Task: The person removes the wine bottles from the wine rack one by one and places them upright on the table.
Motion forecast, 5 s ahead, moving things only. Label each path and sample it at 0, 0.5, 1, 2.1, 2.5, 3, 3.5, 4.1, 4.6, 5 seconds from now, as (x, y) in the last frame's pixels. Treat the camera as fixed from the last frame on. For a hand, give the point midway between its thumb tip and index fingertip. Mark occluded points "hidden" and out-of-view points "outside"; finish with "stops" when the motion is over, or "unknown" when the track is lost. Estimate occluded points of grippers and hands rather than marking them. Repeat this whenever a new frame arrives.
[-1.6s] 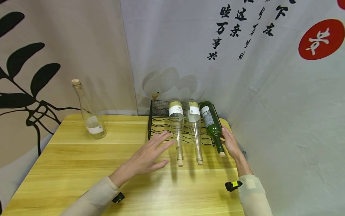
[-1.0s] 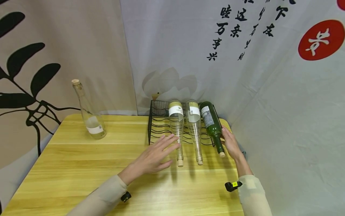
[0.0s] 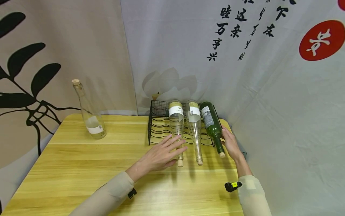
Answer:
clear glass bottle with cork and white label: (177, 125) (177, 125) (177, 125) (177, 126) (177, 126) (177, 127) (178, 127) (177, 123) (176, 119) (175, 116)
left hand: (178, 154) (178, 152) (178, 152) (177, 151) (178, 153) (178, 154) (178, 153) (177, 145) (174, 136) (172, 130)

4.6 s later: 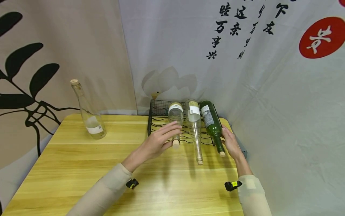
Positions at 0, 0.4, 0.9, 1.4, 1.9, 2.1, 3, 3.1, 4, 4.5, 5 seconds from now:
clear glass bottle with cork and white label: (176, 118) (175, 115) (174, 113) (173, 111) (171, 109) (170, 108) (169, 104) stops
left hand: (173, 135) (172, 130) (172, 122) (170, 116) (164, 109) (163, 107) (160, 97) (161, 97) (161, 96) (160, 95) (157, 94)

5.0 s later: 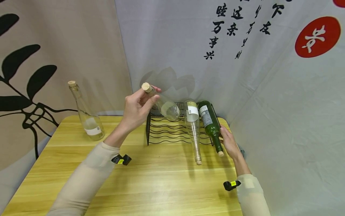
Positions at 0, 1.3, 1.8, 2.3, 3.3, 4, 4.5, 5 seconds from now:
clear glass bottle with cork and white label: (164, 106) (156, 116) (152, 126) (150, 143) (142, 162) (140, 164) stops
left hand: (155, 94) (143, 101) (140, 111) (143, 127) (139, 142) (138, 146) stops

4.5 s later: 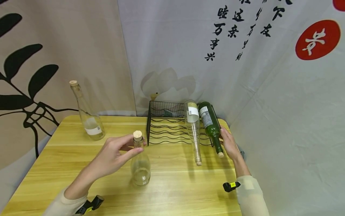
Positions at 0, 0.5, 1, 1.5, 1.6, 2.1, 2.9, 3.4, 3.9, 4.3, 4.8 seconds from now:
clear glass bottle with cork and white label: (140, 164) (140, 165) (140, 165) (138, 162) (138, 162) (138, 161) (132, 152) (127, 146) (125, 142) (123, 138) (120, 134)
left hand: (140, 146) (140, 147) (139, 147) (137, 145) (137, 145) (136, 144) (129, 134) (123, 127) (120, 123) (118, 120) (116, 115)

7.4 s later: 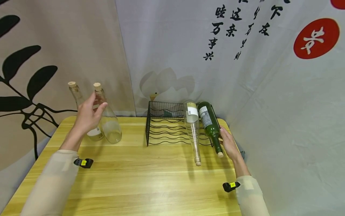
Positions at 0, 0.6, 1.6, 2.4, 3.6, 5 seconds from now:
left hand: (103, 101) (101, 99) (100, 98) (97, 93) (109, 103) (165, 137)

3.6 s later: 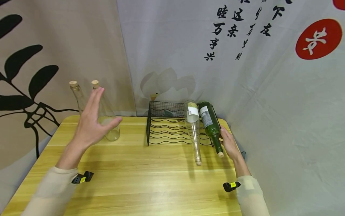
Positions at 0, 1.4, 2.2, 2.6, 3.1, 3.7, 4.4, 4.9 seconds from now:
left hand: (110, 103) (166, 137) (187, 153) (190, 156) (190, 157) (195, 157) (196, 158) (194, 155)

